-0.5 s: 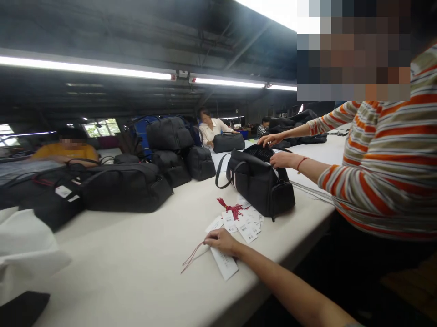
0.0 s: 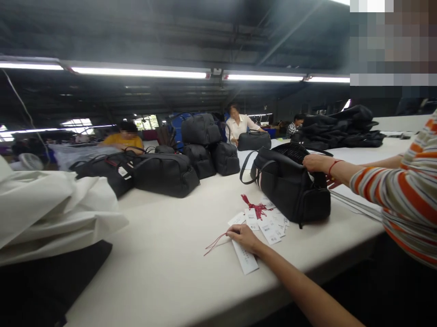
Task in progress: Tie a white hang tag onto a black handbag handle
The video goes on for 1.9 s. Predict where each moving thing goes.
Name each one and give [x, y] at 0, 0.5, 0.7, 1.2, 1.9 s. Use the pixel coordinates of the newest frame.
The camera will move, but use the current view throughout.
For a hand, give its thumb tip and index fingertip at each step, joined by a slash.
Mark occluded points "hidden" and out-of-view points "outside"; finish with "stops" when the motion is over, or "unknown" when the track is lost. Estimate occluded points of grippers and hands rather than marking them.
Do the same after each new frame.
white hang tag with red string: [245, 255] [244, 256] [244, 256] [218, 234] [214, 252]
right hand: [227, 233]/[226, 237] [227, 233]/[226, 237] [226, 233]/[225, 237] [208, 212]/[208, 218] [199, 225]/[198, 233]

